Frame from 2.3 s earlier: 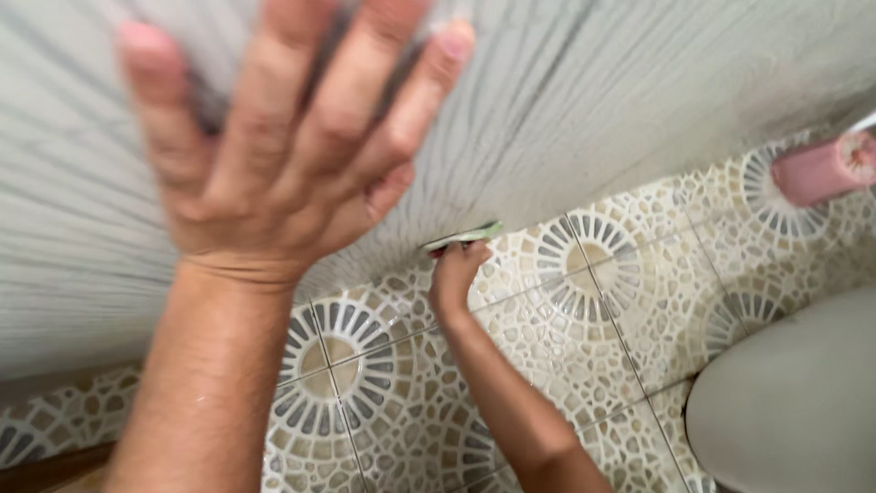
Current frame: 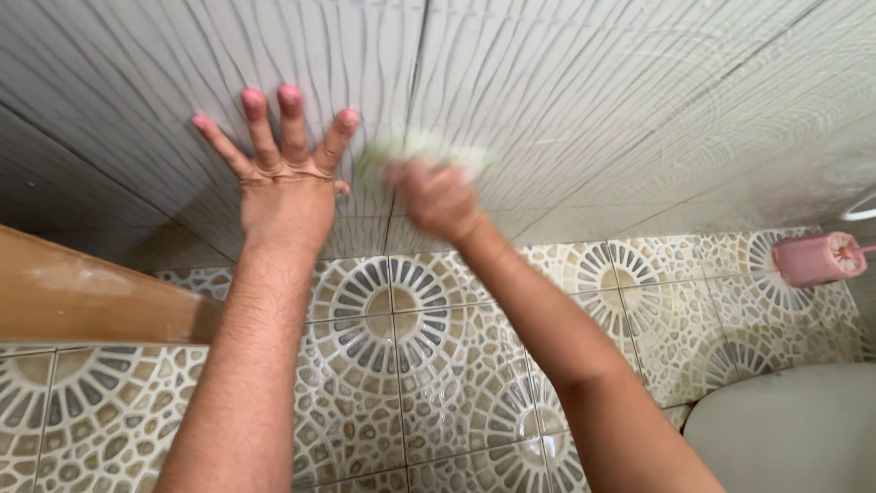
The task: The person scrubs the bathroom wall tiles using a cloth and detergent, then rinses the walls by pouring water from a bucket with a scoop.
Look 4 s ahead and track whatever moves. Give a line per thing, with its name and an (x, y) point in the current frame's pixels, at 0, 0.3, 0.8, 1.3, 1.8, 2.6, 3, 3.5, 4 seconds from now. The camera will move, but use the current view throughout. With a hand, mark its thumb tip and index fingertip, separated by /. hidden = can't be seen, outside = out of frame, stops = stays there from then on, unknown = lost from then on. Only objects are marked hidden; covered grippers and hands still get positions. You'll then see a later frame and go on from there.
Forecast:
green cleaning cloth: (422, 155) (587, 143) (543, 185) (606, 188) (501, 241) (412, 247) (405, 265) (423, 262) (460, 254)
left hand: (340, 184)/(342, 138) (331, 183)/(336, 136) (322, 188)/(327, 147) (320, 188)/(330, 146) (317, 190)/(336, 150) (294, 190)/(308, 150) (296, 192)/(306, 150) (297, 193)/(298, 148) (293, 188)/(283, 142)
right hand: (445, 178)/(441, 162) (567, 166)/(578, 135) (503, 209)/(523, 185) (520, 208)/(521, 198) (467, 240)/(470, 238) (422, 263)/(422, 255) (424, 259)/(435, 249) (441, 254)/(432, 256) (462, 238)/(451, 234)

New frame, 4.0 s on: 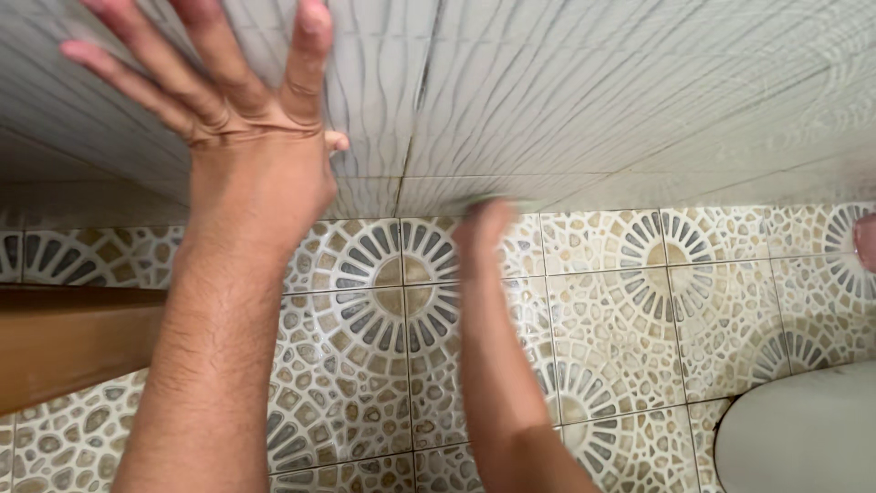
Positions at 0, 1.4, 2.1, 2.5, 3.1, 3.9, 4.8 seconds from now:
green cleaning cloth: (486, 204) (618, 206) (522, 107) (599, 188) (691, 285) (691, 285) hidden
left hand: (271, 123)/(235, 48) (223, 166)/(233, 151) (292, 150)/(216, 89) (612, 274)/(611, 147) outside outside unknown
right hand: (491, 189)/(479, 183) (621, 197)/(608, 188) (579, 146)/(618, 126) (747, 188)/(766, 153) outside outside unknown

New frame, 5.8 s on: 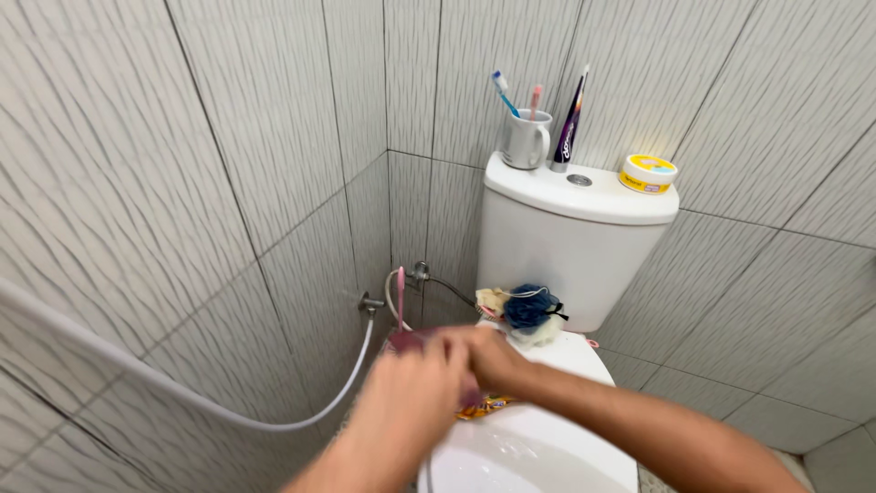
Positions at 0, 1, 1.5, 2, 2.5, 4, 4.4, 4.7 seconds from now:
pink plastic water scoop: (427, 351) (431, 325) (460, 211) (763, 207) outside hidden hidden hidden
left hand: (460, 385)/(444, 343) (399, 233)/(399, 236) (417, 202)/(410, 218) (794, 369)/(758, 384) unknown
right hand: (449, 355)/(441, 339) (431, 285)/(420, 278) (456, 186)/(448, 179) (755, 292)/(769, 253) unknown

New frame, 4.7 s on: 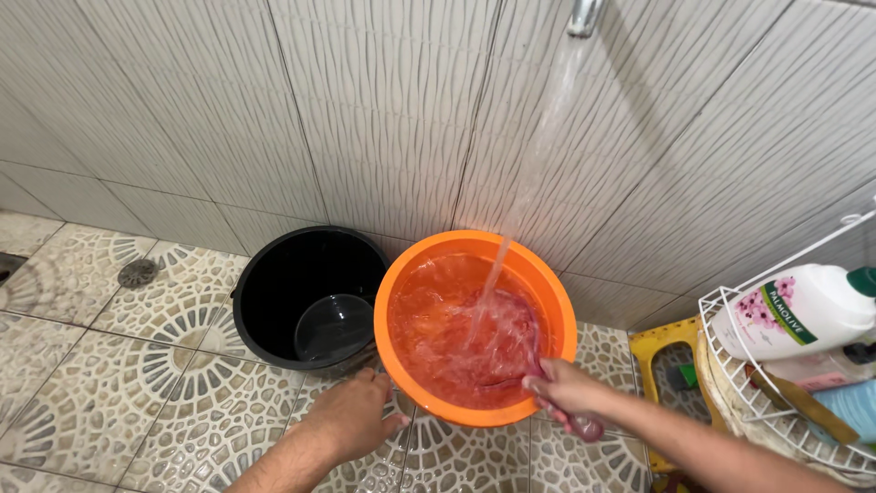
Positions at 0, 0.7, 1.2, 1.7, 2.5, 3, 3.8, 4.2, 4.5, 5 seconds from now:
pink plastic water scoop: (495, 340) (214, 419) hidden hidden hidden hidden hidden hidden hidden hidden
left hand: (407, 420)/(383, 392) outside/(4, 434) unknown
right hand: (533, 385)/(542, 388) outside unknown

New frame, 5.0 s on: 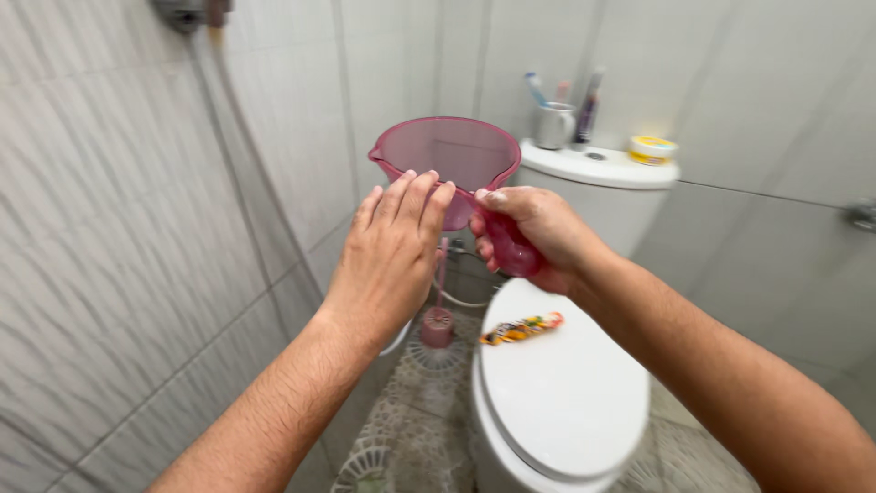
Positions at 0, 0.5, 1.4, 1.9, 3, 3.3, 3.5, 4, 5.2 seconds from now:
pink plastic water scoop: (449, 164) outside hidden hidden outside hidden hidden outside outside
left hand: (435, 245)/(442, 184) outside unknown
right hand: (489, 192)/(480, 205) outside unknown

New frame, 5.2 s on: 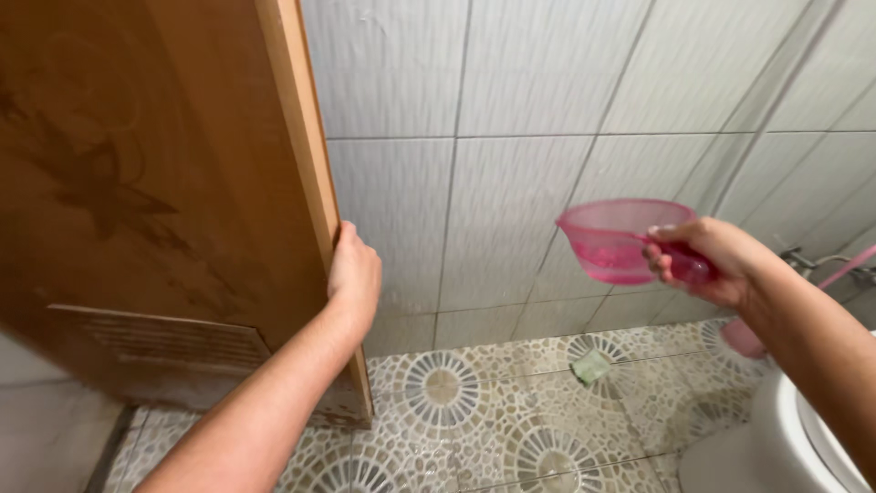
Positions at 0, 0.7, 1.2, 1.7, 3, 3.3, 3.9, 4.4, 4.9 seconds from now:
pink plastic water scoop: (626, 241) (525, 211) (559, 180) (740, 237) outside (872, 246) (661, 269) (614, 299) (633, 309)
brown door: (171, 205) outside outside outside hidden hidden hidden hidden hidden
left hand: (359, 275)/(351, 265) (307, 302)/(304, 300) (371, 323)/(355, 314) (509, 283)/(499, 280) outside outside/(865, 316) (651, 313)/(641, 311) (598, 341)/(599, 335) (611, 345)/(613, 340)
right hand: (651, 229)/(646, 237) (556, 195)/(546, 201) (539, 208)/(537, 212) (771, 245)/(754, 259) outside outside (675, 312)/(659, 305) (571, 377)/(580, 363) (581, 383)/(588, 378)

